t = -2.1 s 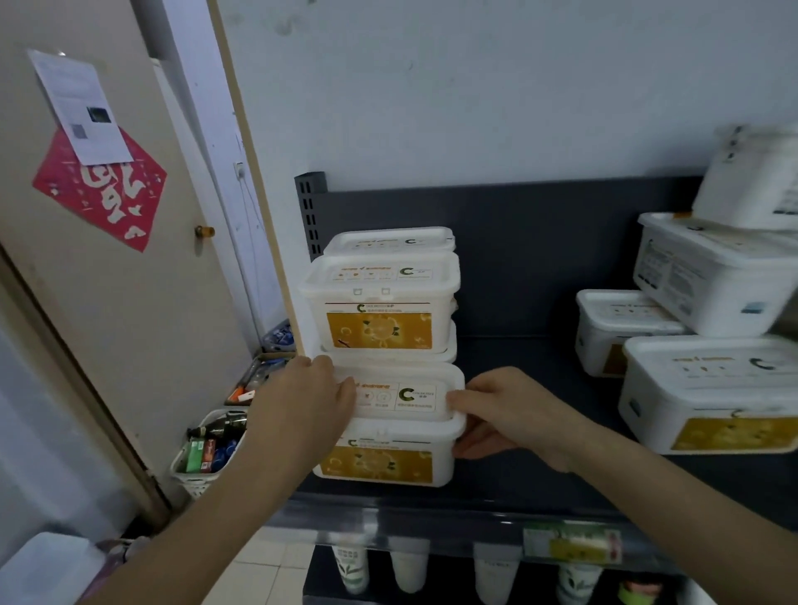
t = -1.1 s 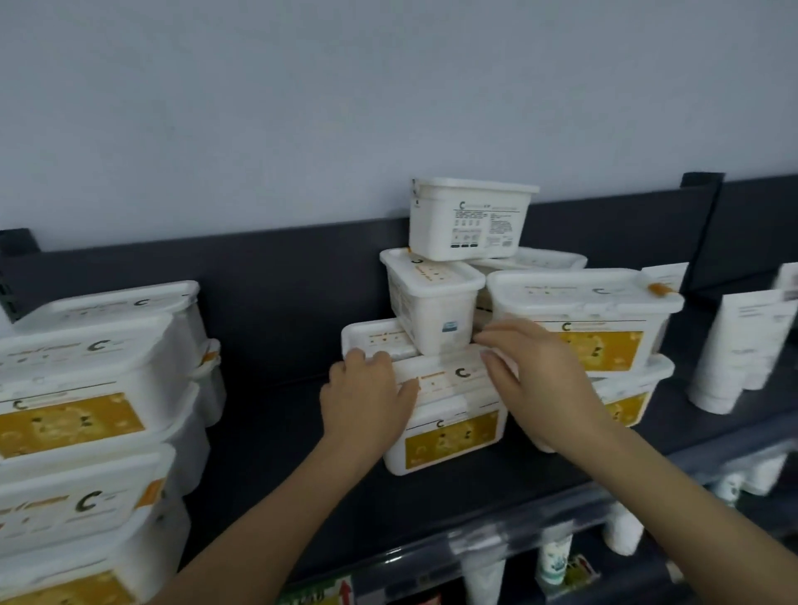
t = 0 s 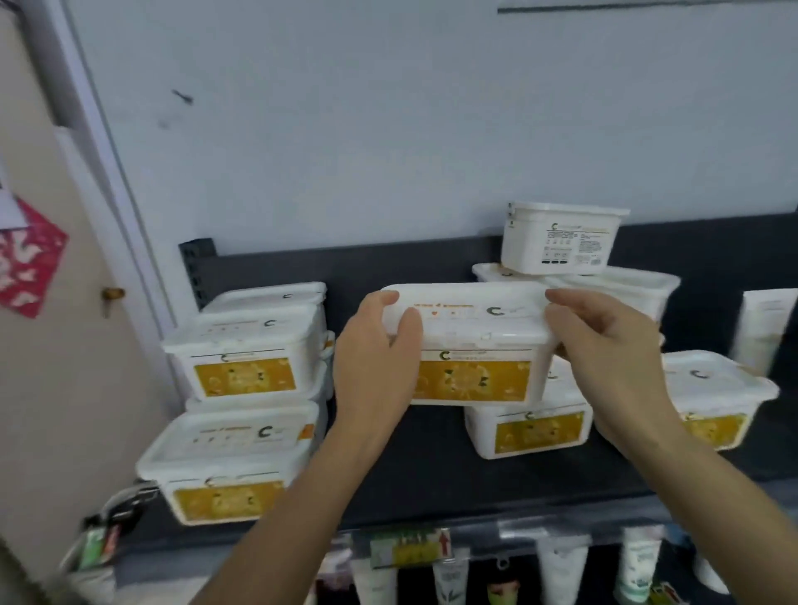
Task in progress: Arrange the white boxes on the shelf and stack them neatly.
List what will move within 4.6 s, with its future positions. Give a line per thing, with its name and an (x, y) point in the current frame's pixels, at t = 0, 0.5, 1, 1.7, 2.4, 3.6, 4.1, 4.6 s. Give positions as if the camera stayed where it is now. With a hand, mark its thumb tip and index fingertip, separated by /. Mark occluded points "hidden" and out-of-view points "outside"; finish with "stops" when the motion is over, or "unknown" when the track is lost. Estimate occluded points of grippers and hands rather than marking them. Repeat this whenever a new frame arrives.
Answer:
white box with yellow label: (471, 343) (234, 401) stops
white box with yellow label: (562, 238) (562, 238) (562, 238) (562, 238) (544, 242) (601, 247) (602, 245) (611, 245)
white box with yellow label: (496, 273) (496, 273) (496, 273) (496, 273) (532, 306) stops
left hand: (409, 304)/(397, 281) (148, 363)/(158, 349) (141, 358)/(147, 361) (417, 370)/(401, 343) (517, 277)/(508, 272) (488, 272)/(495, 277) (506, 273)/(507, 288) (542, 302)/(535, 293)
right hand: (552, 304)/(542, 283) (308, 361)/(295, 344) (286, 365)/(281, 346) (488, 344)/(484, 325) (534, 214)/(540, 194) (582, 221)/(591, 222) (658, 234)/(653, 225) (587, 284)/(566, 270)

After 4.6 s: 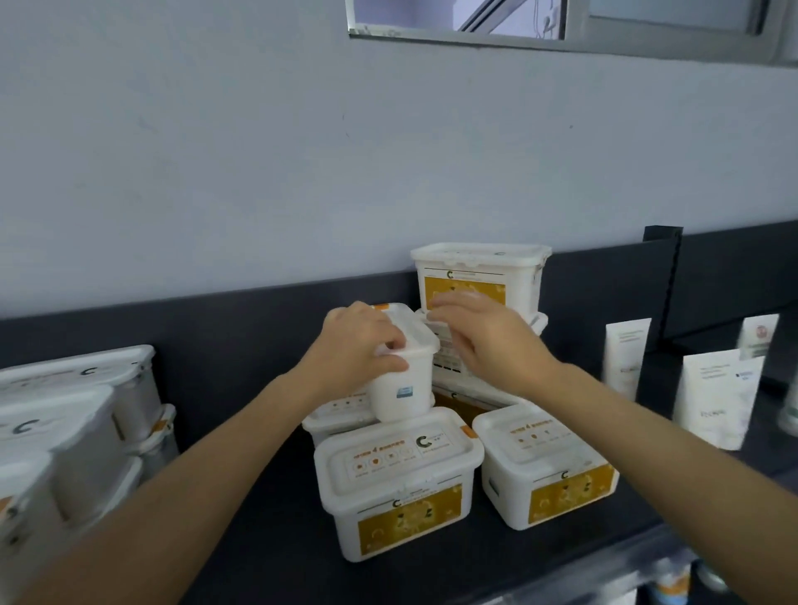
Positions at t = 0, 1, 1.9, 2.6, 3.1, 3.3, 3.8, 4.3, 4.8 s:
white box with yellow label: (399, 364) (356, 370) (346, 368) (346, 379) (292, 369) (263, 377) (244, 386) (241, 380) (221, 380)
white box with yellow label: (338, 419) (338, 419) (343, 431) (285, 451) (270, 448) (273, 450) (274, 453) (265, 451) (247, 448)
left hand: (409, 359)/(404, 346) (292, 351)/(303, 333) (290, 423)/(297, 398) (269, 436)/(246, 441) (235, 451)/(235, 429) (239, 484)/(236, 468) (250, 527)/(242, 467) (267, 489)/(268, 435) (253, 459)/(251, 434)
right hand: (455, 334)/(432, 320) (360, 352)/(370, 346) (366, 357)/(361, 336) (372, 368)/(368, 345) (314, 362)/(313, 339) (286, 364)/(285, 345) (284, 363)/(275, 345) (294, 344)/(289, 340) (276, 347)/(271, 340)

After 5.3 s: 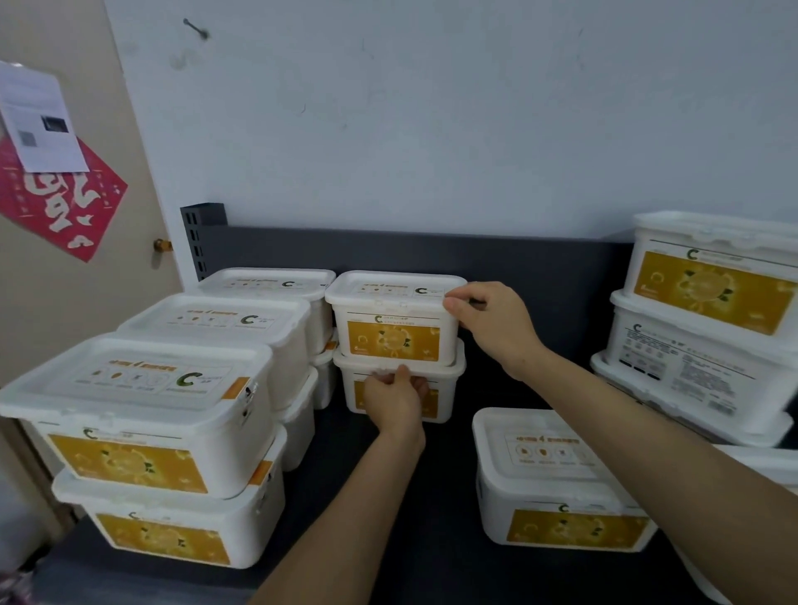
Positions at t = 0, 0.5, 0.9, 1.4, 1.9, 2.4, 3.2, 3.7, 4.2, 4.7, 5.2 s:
white box with yellow label: (399, 389) (397, 386) (397, 366) stops
white box with yellow label: (561, 480) (561, 480) (567, 481) (490, 471) (436, 450) (395, 430) (389, 412) stops
white box with yellow label: (754, 524) (754, 524) (754, 524) (754, 524) (754, 524) (754, 524) outside (593, 517) (467, 528) (416, 522) (431, 526)
left hand: (402, 366)/(403, 366) (409, 363)/(404, 359) (486, 421)/(475, 426) (412, 409)/(413, 418) (367, 420)/(364, 425) (361, 418)/(335, 440) (762, 520)/(734, 513) (526, 477)/(524, 459) (380, 473)/(379, 495) (372, 475)/(365, 487) (562, 410)/(549, 379)
right hand: (449, 298)/(443, 292) (448, 298)/(443, 288) (528, 374)/(518, 348) (547, 472)/(542, 412) (506, 438)/(503, 436) (462, 407)/(459, 406) outside (689, 499)/(682, 506) (549, 477)/(555, 503) (491, 463)/(489, 484) (595, 450)/(587, 449)

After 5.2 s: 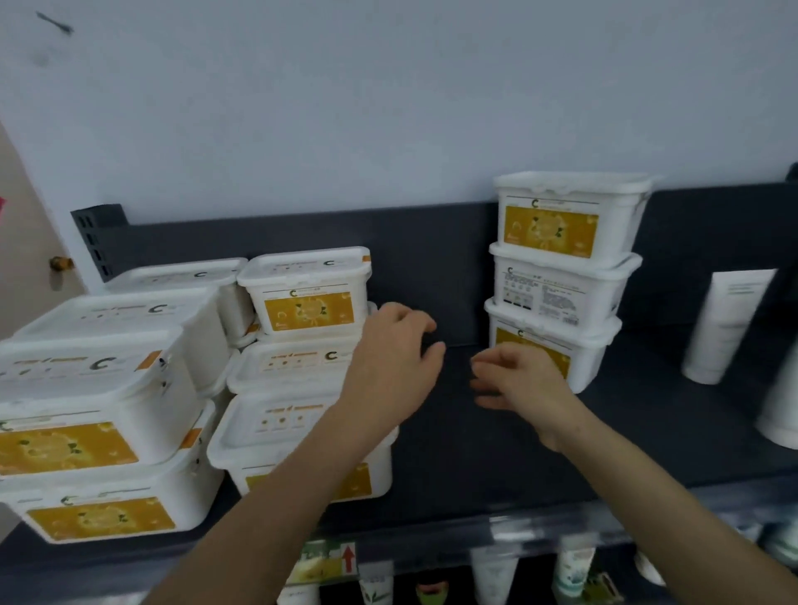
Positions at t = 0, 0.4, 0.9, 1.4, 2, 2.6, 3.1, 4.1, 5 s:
white box with yellow label: (571, 218) (571, 218) (575, 211) (593, 196) (539, 391) (542, 407) stops
white box with yellow label: (559, 291) (559, 291) (559, 291) (559, 291) (559, 291) (564, 282) (562, 283) (555, 327) (554, 332)
left hand: (440, 335)/(432, 314) (495, 317)/(486, 308) (528, 215)/(515, 205) (503, 208)/(529, 185) (476, 346)/(462, 349) (574, 299)/(573, 290) (571, 239)/(553, 259) (497, 236)/(515, 280) (491, 271)/(482, 286)
right hand: (475, 365)/(469, 365) (603, 332)/(625, 308) (593, 263)/(658, 214) (634, 190)/(659, 161) (575, 426)/(598, 379) (633, 293)/(630, 258) (622, 283)/(604, 247) (679, 270)/(641, 312) (655, 296)/(631, 307)

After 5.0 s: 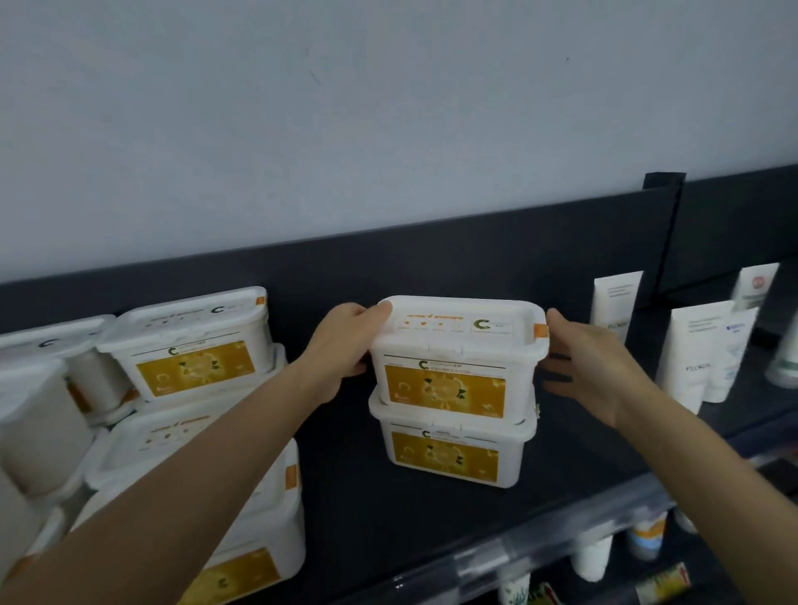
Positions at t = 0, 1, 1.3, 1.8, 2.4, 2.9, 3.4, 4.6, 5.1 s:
white box with yellow label: (458, 358) (456, 372) (452, 332) (463, 293) (462, 298) (458, 300) (443, 304) (345, 311) (344, 317)
white box with yellow label: (480, 356) (480, 356) (480, 356) (480, 356) (480, 356) (480, 356) (454, 351) (361, 377) (351, 380)
left hand: (388, 304)/(383, 319) (386, 334)/(384, 341) (387, 286)/(387, 301) (414, 246)/(428, 264) (416, 242)/(428, 272) (395, 247)/(417, 287) (381, 295)/(404, 315) (334, 345)/(335, 299) (418, 452)/(422, 408)
right hand: (543, 312)/(526, 322) (547, 323)/(522, 342) (530, 289)/(511, 304) (520, 264)/(512, 275) (522, 281)/(514, 293) (531, 299)/(528, 310) (498, 293)/(485, 313) (400, 330)/(390, 330) (516, 414)/(508, 408)

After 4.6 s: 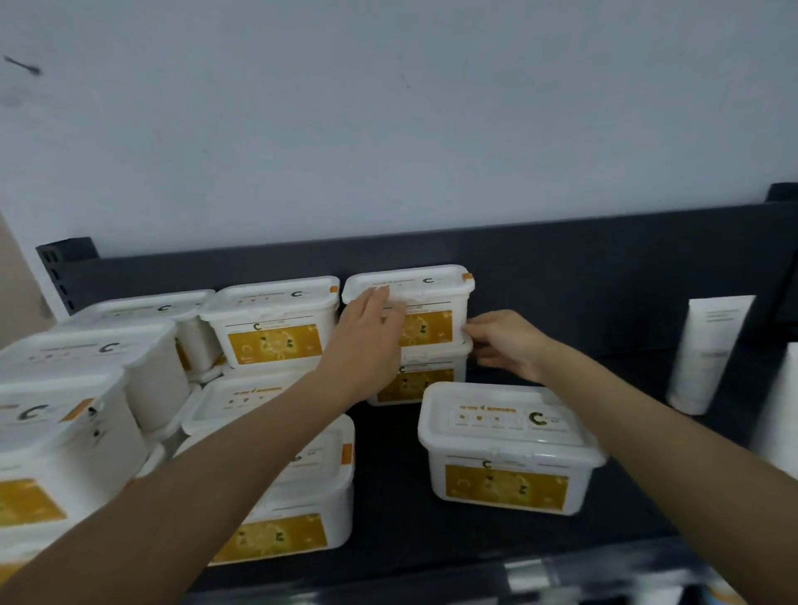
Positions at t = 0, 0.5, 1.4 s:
white box with yellow label: (509, 447) (510, 447) (431, 406)
left hand: (397, 338)/(402, 295) (470, 454)/(478, 412) (397, 408)/(397, 386)
right hand: (462, 331)/(453, 331) (580, 434)/(572, 427) (489, 378)/(476, 384)

